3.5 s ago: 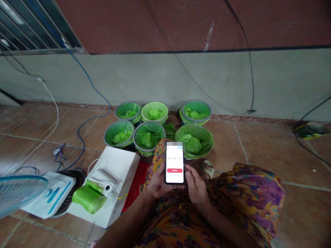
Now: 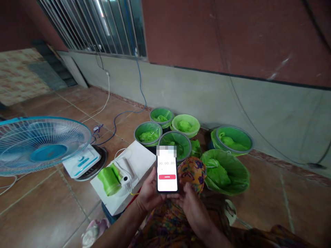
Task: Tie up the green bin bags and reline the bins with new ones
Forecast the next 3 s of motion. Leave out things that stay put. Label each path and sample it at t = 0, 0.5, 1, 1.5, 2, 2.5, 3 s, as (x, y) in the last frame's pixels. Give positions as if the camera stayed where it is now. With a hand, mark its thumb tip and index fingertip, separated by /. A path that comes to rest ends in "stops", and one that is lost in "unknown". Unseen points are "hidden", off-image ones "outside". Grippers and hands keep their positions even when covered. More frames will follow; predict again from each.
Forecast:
smartphone: (167, 170) (176, 174) (178, 178) (178, 181) (171, 180) (149, 167) (147, 168)
left hand: (157, 169)/(176, 172) (165, 170)/(185, 175) (167, 173)/(186, 181) (166, 174)/(187, 184) (160, 176)/(179, 182) (143, 168)/(153, 166) (141, 168)/(150, 166)
right hand: (187, 182)/(176, 179) (188, 177)/(181, 181) (189, 183)/(184, 189) (188, 186)/(186, 192) (185, 186)/(182, 189) (162, 171)/(160, 173) (154, 165)/(153, 172)

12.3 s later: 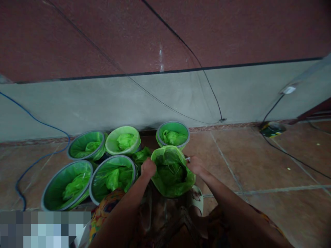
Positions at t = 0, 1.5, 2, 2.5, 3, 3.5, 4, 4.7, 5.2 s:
filled green drawstring bin bag: (172, 172) (173, 168) (171, 171) (172, 173) (170, 176) (171, 175) (171, 177) (170, 178) (171, 180)
left hand: (152, 162)/(152, 163) (147, 160)/(149, 161) (148, 161)/(149, 163) (154, 150)/(157, 152) (176, 149)/(178, 147) (173, 156)/(176, 161) unknown
right hand: (187, 163)/(187, 165) (190, 161)/(190, 164) (187, 163)/(192, 167) (185, 154)/(183, 149) (170, 156)/(170, 154) (183, 143)/(181, 142) (181, 145)/(179, 139) (183, 165)/(181, 166) (177, 161)/(174, 159)

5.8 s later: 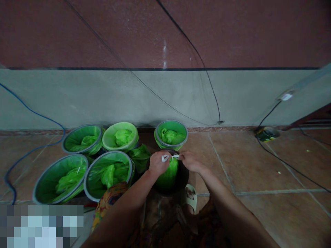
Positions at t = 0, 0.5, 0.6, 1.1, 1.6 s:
left hand: (170, 156)/(170, 160) (167, 154)/(167, 159) (169, 153)/(169, 158) (177, 156)/(175, 160) (173, 157)/(171, 156)
right hand: (180, 158)/(179, 160) (178, 155)/(182, 162) (176, 152)/(182, 160) (174, 148)/(173, 155) (174, 160)/(176, 164)

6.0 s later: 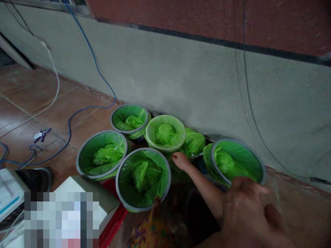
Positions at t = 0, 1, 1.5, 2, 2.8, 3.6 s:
empty green bin bag: (178, 172) outside hidden hidden hidden outside
left hand: (277, 214)/(274, 194) (239, 193)/(255, 171) outside/(248, 224) unknown

